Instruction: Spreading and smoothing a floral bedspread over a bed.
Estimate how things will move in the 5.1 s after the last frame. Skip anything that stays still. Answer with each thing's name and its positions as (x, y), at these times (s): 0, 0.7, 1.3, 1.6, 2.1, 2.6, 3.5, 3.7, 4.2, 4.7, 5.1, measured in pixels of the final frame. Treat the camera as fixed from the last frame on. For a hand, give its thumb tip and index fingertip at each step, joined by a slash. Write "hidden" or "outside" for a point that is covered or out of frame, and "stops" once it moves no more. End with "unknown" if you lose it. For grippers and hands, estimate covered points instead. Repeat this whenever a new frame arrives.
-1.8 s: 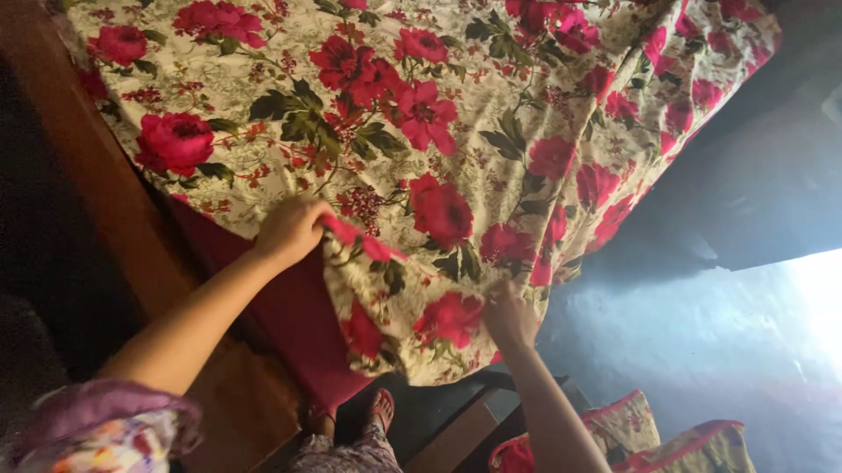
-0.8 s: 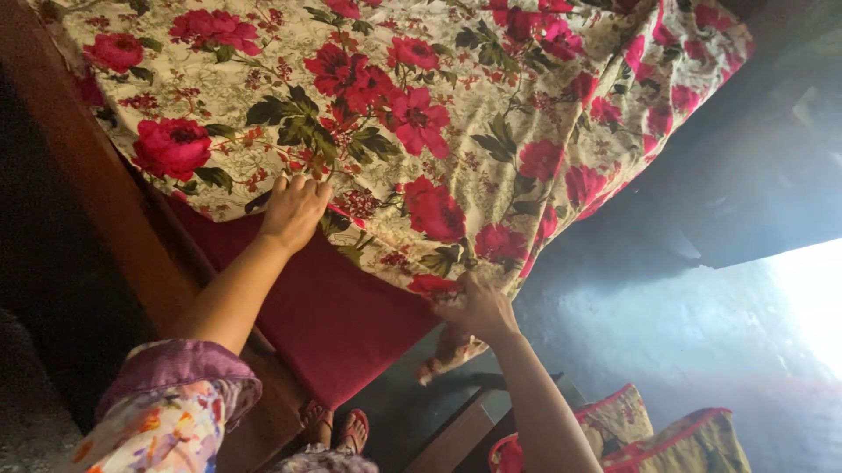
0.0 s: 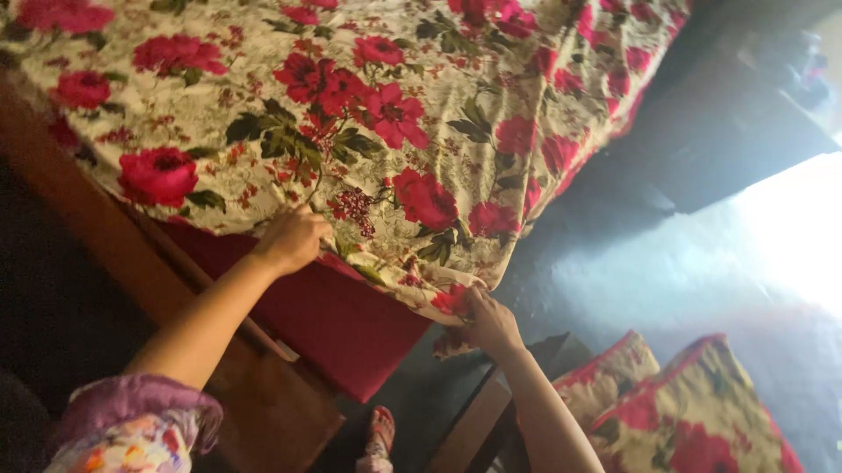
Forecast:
floral bedspread: (362, 112) (275, 154) (276, 126) (276, 126) (276, 126) (276, 126) (276, 126) (276, 126) (276, 126) outside outside
left hand: (316, 231)/(324, 239) (259, 312)/(264, 313) (265, 279)/(270, 255) (244, 260)/(247, 225) (164, 222)/(164, 170) outside (46, 106)/(57, 63) (67, 105)/(86, 63) (93, 109)/(121, 89) (111, 92)/(125, 95) (97, 92)/(117, 81)
right hand: (449, 333)/(463, 298) (388, 441)/(392, 426) (393, 351)/(411, 322) (385, 323)/(405, 286) (320, 264)/(338, 221) (177, 220)/(202, 186) (176, 187)/(204, 149) (181, 179)/(210, 136) (178, 163)/(207, 141) (190, 161)/(198, 155) (183, 154)/(190, 157)

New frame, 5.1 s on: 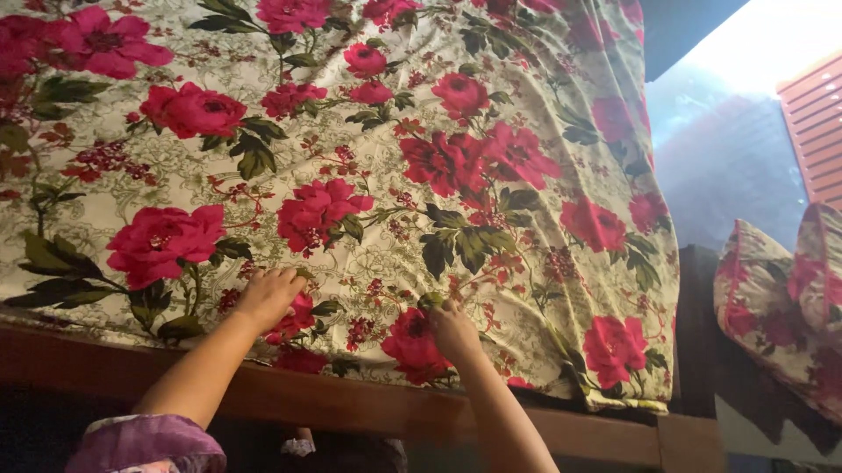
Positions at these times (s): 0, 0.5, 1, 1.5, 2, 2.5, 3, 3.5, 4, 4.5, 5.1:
floral bedspread: (362, 184) (353, 182) (339, 187) (330, 184) (326, 178) (328, 69) stops
left hand: (291, 310)/(299, 286) (286, 296)/(290, 293) (253, 288)/(275, 278) (202, 303)/(220, 298) (216, 307)/(224, 305) (210, 286)/(212, 253) (150, 270)/(145, 223) (31, 224)/outside outside outside outside
right hand: (433, 319)/(433, 316) (435, 324)/(439, 320) (421, 327)/(423, 323) (376, 341)/(384, 334) (368, 352)/(371, 336) (375, 299)/(389, 260) (320, 251)/(327, 202) (213, 160)/(236, 89) (48, 191)/(52, 110) outside outside

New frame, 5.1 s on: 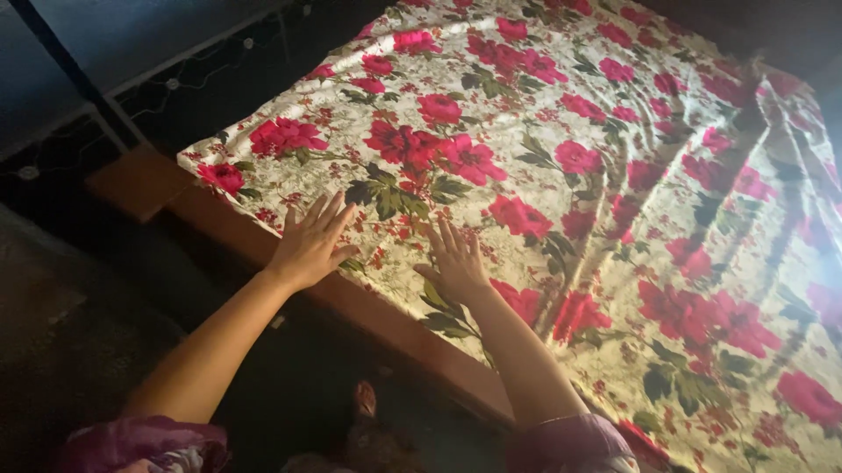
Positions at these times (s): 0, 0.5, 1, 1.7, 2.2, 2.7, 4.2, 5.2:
floral bedspread: (572, 184) (572, 184) (572, 184) (483, 217) (481, 215) (482, 209) (500, 178) (500, 178)
left hand: (359, 251)/(351, 203) (326, 204)/(322, 164) (326, 209)/(327, 173) (296, 207)/(318, 189) (302, 199)/(303, 196) (285, 186)/(288, 182) (232, 96)/(236, 70) (210, 83)/(222, 67)
right hand: (415, 268)/(430, 223) (387, 235)/(402, 200) (398, 238)/(411, 203) (384, 261)/(396, 240) (391, 256)/(398, 253) (372, 246)/(378, 247) (341, 129)/(359, 106) (297, 142)/(319, 122)

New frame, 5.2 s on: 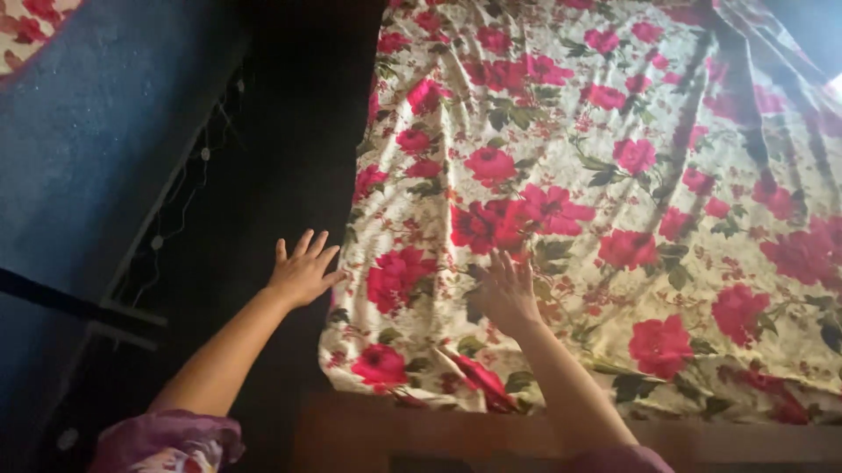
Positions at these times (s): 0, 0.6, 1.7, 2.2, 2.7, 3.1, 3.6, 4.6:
floral bedspread: (592, 191) (592, 191) (592, 191) (592, 191) (592, 191) (592, 191) (592, 191) (490, 113)
left hand: (345, 278)/(335, 248) (319, 280)/(321, 247) (326, 257)/(336, 223) (268, 209)/(282, 185) (314, 196)/(329, 177) (346, 182)/(361, 163) (350, 192)/(382, 187) (359, 169)/(364, 170)
right hand: (475, 298)/(483, 264) (422, 310)/(442, 276) (407, 300)/(438, 270) (363, 317)/(394, 301) (373, 303)/(408, 317) (387, 311)/(403, 332) (378, 300)/(397, 309) (357, 302)/(360, 309)

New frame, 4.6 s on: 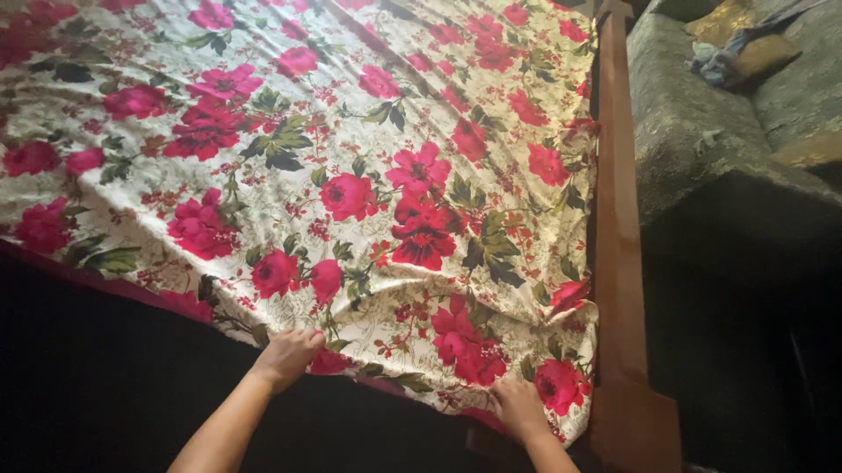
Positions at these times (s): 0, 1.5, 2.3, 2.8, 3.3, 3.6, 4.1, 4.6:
floral bedspread: (335, 164) (342, 157) (355, 153) (378, 171) (390, 185) (397, 187) (394, 193) (392, 195)
left hand: (309, 352)/(315, 345) (321, 355)/(324, 357) (317, 358)/(319, 359) (341, 364)/(336, 365) (393, 378)/(387, 376) (403, 368)/(401, 366) (394, 368)/(396, 366) (374, 356)/(359, 354)
right hand: (489, 396)/(494, 395) (496, 430)/(498, 422) (491, 429)/(492, 425) (547, 422)/(557, 426) (548, 422)/(536, 421) (553, 405)/(543, 402) (568, 447)/(565, 463) (552, 456)/(566, 464)

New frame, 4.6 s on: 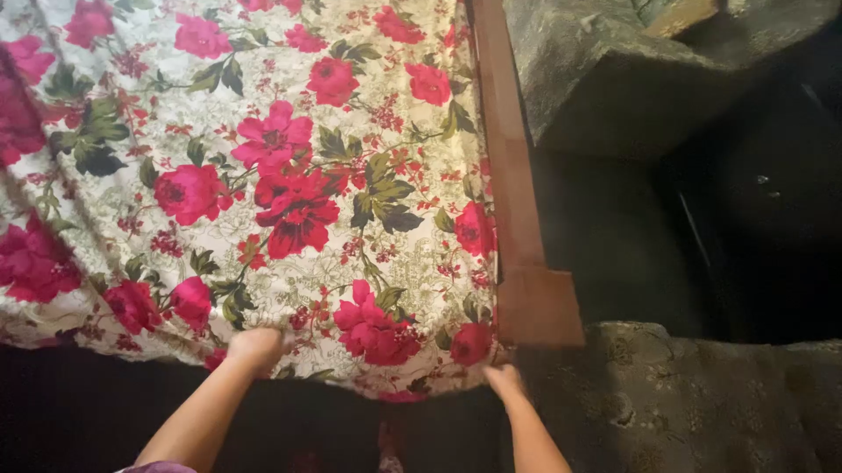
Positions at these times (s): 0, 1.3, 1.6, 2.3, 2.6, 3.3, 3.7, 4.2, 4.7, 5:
floral bedspread: (250, 171) (204, 131) (198, 125) (170, 110) stops
left hand: (290, 343)/(275, 347) (263, 344)/(256, 354) (266, 351)/(258, 362) (277, 314)/(264, 313) (274, 275)/(255, 242) (175, 275)/(142, 232) (124, 266)/(91, 227) (91, 227)/(53, 189) (65, 232)/(28, 199) (52, 286)/(30, 256)
right hand: (487, 365)/(501, 365) (475, 340)/(486, 352) (478, 346)/(488, 356) (465, 311)/(475, 309) (434, 269)/(451, 238) (373, 257)/(390, 214) (317, 232)/(333, 189) (274, 191)/(284, 152) (254, 190)/(261, 153) (228, 201)/(237, 169)

